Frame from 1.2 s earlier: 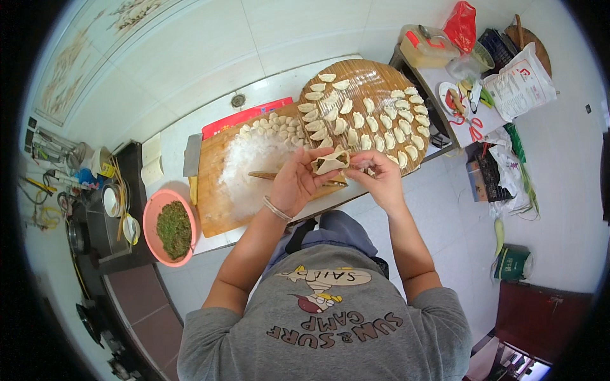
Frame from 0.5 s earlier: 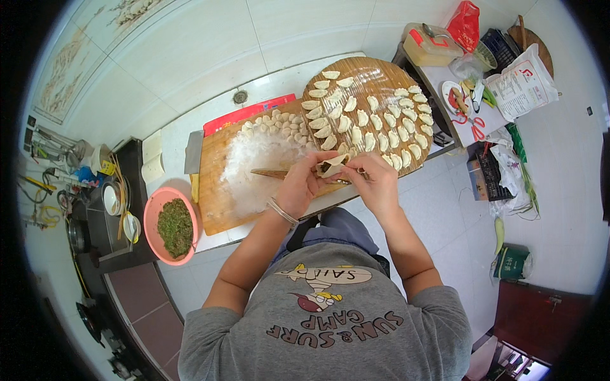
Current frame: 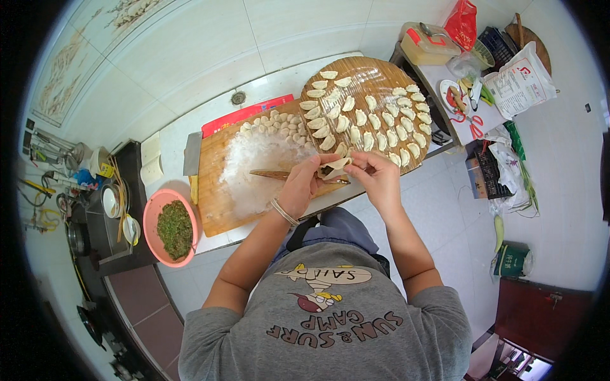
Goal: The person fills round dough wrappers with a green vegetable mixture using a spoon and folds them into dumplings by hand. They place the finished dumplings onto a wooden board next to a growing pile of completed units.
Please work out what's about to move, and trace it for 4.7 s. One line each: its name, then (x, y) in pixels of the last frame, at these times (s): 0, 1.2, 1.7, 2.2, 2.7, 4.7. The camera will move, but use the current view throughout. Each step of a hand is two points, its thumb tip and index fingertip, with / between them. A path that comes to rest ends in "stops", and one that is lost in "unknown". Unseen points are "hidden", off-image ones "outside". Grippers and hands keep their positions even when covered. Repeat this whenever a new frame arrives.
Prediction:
dumpling with green filling: (335, 168) (333, 173) (334, 174) (339, 161) (341, 167) (350, 187)
left hand: (315, 155)/(338, 156) (318, 159)/(338, 161) (322, 159)/(343, 161) (321, 147)/(349, 148) (327, 151)/(350, 154) (331, 155)/(360, 174)

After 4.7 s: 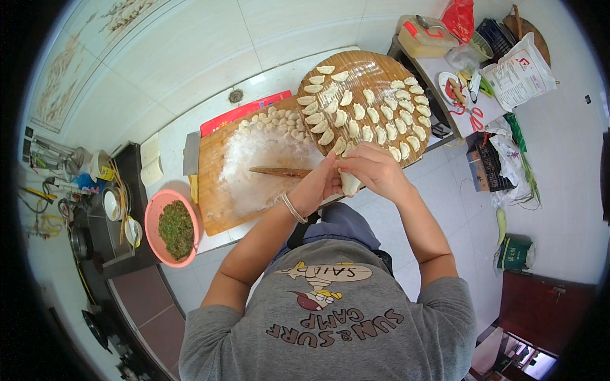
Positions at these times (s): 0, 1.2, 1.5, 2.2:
dumpling with green filling: (349, 181) (338, 151) (347, 153) (349, 159)
left hand: (329, 149)/(360, 168) (305, 134)/(347, 137) (315, 137)/(351, 139) (323, 142)/(355, 144)
right hand: (351, 170)/(346, 162) (360, 169)/(356, 161) (363, 165)/(365, 160) (365, 168)/(366, 162)

